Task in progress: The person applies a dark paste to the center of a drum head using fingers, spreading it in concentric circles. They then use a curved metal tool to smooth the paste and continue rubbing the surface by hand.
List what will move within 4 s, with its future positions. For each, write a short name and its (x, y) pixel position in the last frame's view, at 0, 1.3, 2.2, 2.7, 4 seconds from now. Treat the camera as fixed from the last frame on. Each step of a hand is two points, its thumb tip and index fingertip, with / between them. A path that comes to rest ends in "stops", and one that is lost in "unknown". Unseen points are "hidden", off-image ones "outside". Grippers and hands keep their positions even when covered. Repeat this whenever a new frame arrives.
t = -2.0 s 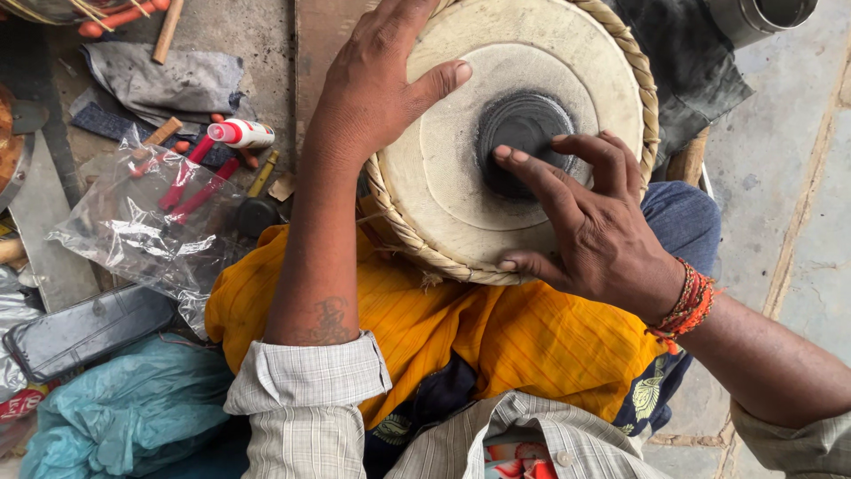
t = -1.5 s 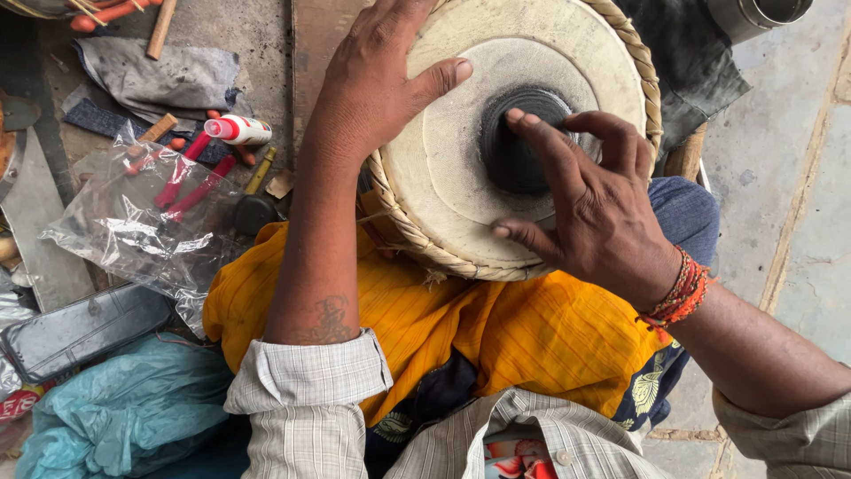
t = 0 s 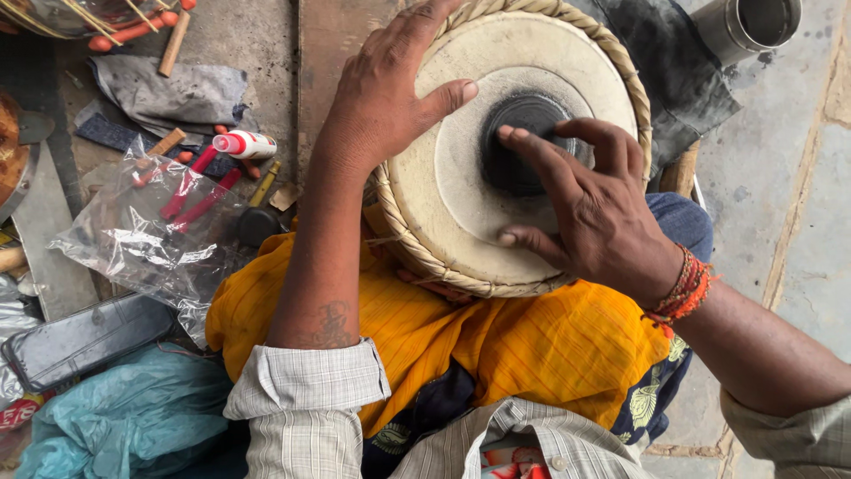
left hand: (474, 91)/outside (470, 95)/outside (458, 93)/(432, 2) (461, 82)/outside (450, 76)/(417, 22)
right hand: (501, 246)/(512, 140) (509, 266)/(507, 157) (507, 258)/(534, 179) (529, 231)/(540, 147) (535, 224)/(560, 153)

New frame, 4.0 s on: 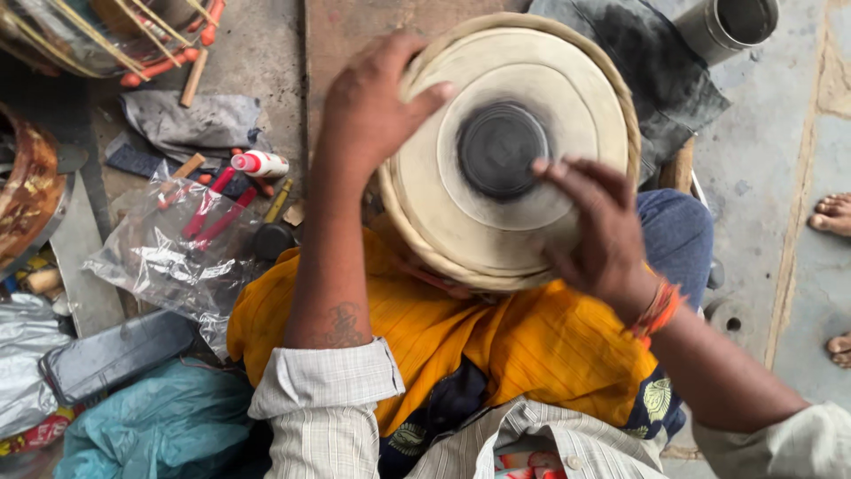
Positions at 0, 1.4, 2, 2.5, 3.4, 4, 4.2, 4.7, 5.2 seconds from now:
left hand: (449, 90)/(416, 43) (469, 101)/(439, 22) (464, 99)/(436, 21) (458, 90)/(421, 17) (469, 93)/(438, 18) (466, 95)/(437, 17) (455, 85)/(413, 29) (464, 99)/(436, 16) (469, 103)/(439, 18)
right hand: (538, 223)/(555, 152) (485, 273)/(484, 168) (505, 231)/(526, 141) (542, 235)/(557, 149) (495, 264)/(500, 160) (518, 226)/(544, 139) (537, 226)/(563, 155) (542, 242)/(545, 157) (510, 255)/(510, 154)

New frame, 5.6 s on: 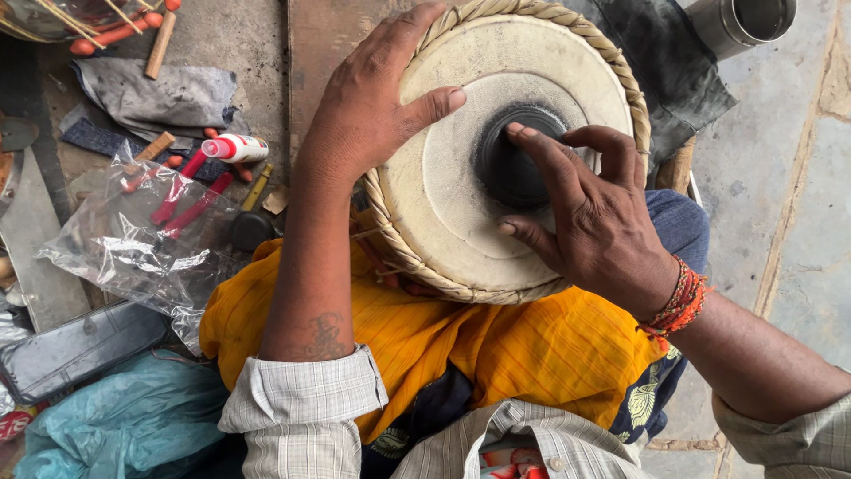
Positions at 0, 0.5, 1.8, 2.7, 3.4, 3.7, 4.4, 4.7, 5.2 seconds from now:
tabla drum with black center: (507, 150) (489, 155) (511, 161) stops
thin flexible metal strip: hidden hidden (664, 21) outside (657, 23) (700, 38) (666, 39) (680, 55) outside
left hand: (464, 101)/outside (415, 111)/(387, 14) (618, 31)/(608, 39) outside (660, 22)/(672, 1) (681, 59)/(662, 40) (678, 45)/(687, 39) (680, 47)/(689, 42) outside
right hand: (503, 226)/(524, 128) (657, 107)/(694, 58) (695, 29)/outside (728, 42)/(720, 1) (751, 41)/(761, 5) (766, 39)/(762, 21) (762, 38)/(744, 3) (761, 38)/(746, 22) (613, 53)/(631, 44)

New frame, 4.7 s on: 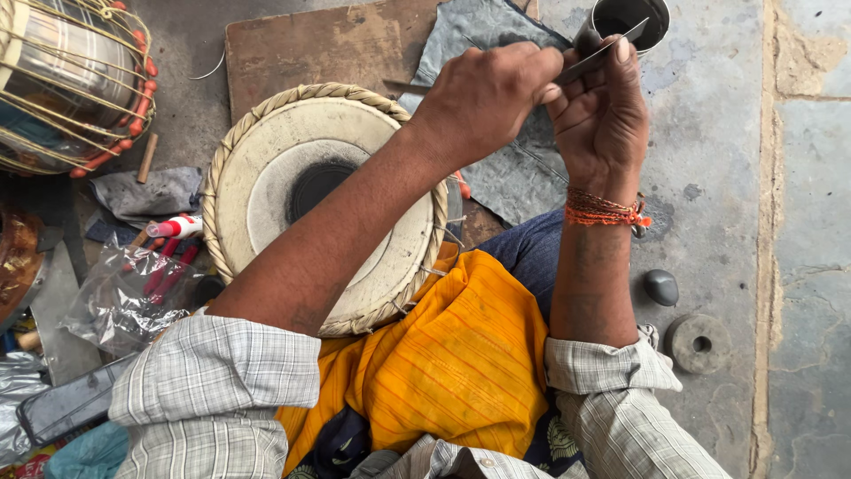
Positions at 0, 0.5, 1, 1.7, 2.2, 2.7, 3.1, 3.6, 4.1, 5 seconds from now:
thin flexible metal strip: (548, 82) (434, 56) (257, 114) (349, 156) (360, 172) (361, 183) (355, 200) (540, 131) (522, 164) (509, 191)
gray stained sheet with black powder: (516, 146) (516, 146) (516, 146) (516, 146) (516, 146) (516, 146) (516, 146) (516, 146) (505, 97) (476, 120)
left hand: (534, 78)/(539, 72) (520, 33)/(503, 16) (341, 85)/(315, 64) (305, 211)/(295, 188) (315, 206)/(335, 172) (319, 195)/(343, 173) (319, 235)/(328, 215) (529, 230)/(516, 221) (539, 201)/(528, 201) (589, 323)/(596, 283)
right hand: (625, 51)/(609, 40) (542, 85)/(556, 74) (540, 69)/(545, 46) (476, 145)/(468, 134) (461, 220)/(437, 185) (478, 236)/(462, 206) (519, 210)/(537, 188) (566, 176)/(559, 172) (535, 91)/(537, 85) (550, 119)/(527, 106)

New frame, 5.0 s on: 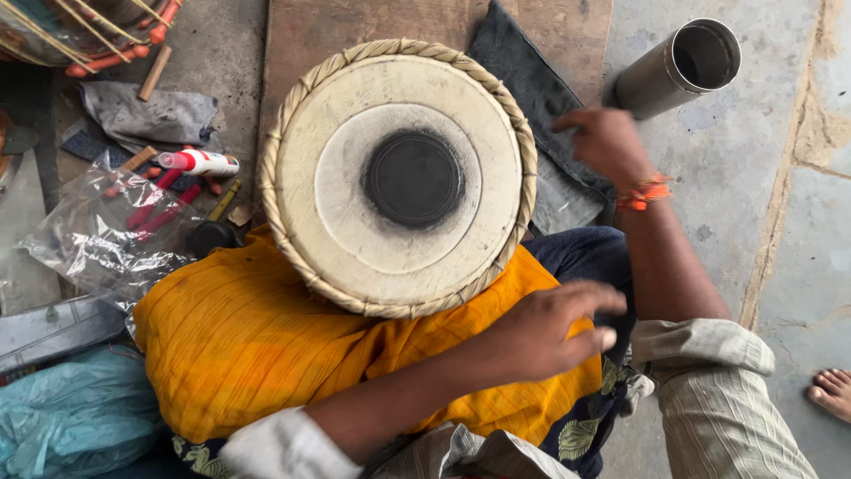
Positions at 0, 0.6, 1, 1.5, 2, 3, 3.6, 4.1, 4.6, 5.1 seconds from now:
tabla drum with black center: (399, 178) (394, 190) (386, 195) (364, 290) (419, 166) (448, 173) (453, 178) (454, 168) stops
gray stained sheet with black powder: (545, 120) (569, 165) stops
left hand: (608, 341)/(617, 304) (307, 155)/(280, 109) (300, 151)/(268, 106) (87, 161)/outside (373, 87)/(356, 37) (390, 68)/(396, 38) (390, 73)/(393, 42) (366, 80)/(350, 71) (401, 93)/(390, 38) (393, 97)/(375, 54)
right hand: (583, 131)/(563, 114) (698, 54)/(699, 48) (663, 143)/(668, 128) (509, 360)/(501, 337) (539, 419)/(521, 405) (431, 285)/(442, 184) (423, 298)/(451, 193) (473, 226)/(505, 149) (432, 277)/(435, 170) (418, 249)/(436, 157)

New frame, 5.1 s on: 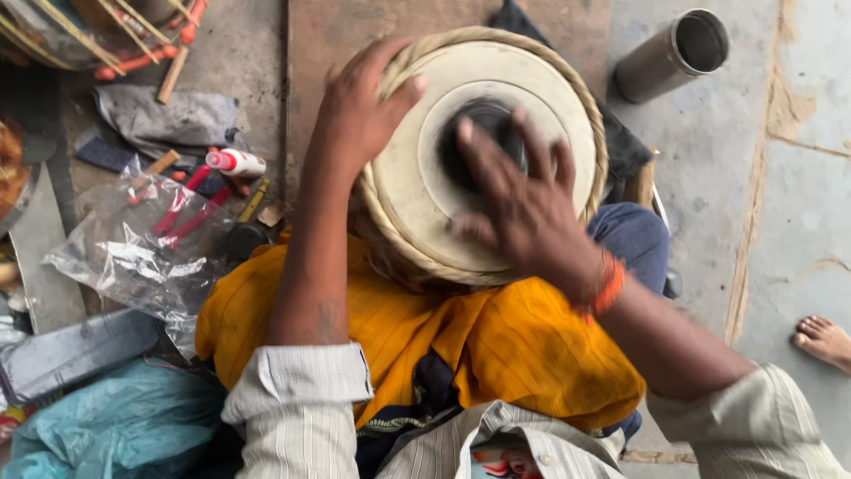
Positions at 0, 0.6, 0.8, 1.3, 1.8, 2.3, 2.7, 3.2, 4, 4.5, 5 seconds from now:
left hand: (425, 89)/(404, 47) (439, 95)/(421, 28) (442, 98)/(423, 30) (420, 95)/(366, 51) (443, 103)/(423, 33) (439, 105)/(414, 36) (415, 99)/(365, 32) (431, 104)/(410, 34) (414, 101)/(366, 34) (427, 103)/(401, 32) (428, 99)/(401, 30)
right hand: (468, 231)/(485, 141) (470, 279)/(462, 174) (461, 251)/(472, 146) (468, 238)/(491, 144) (467, 270)/(466, 170) (471, 246)/(490, 156) (491, 239)/(503, 157) (469, 254)/(490, 159) (490, 241)/(496, 161) (474, 259)/(491, 160) (471, 273)/(499, 174)

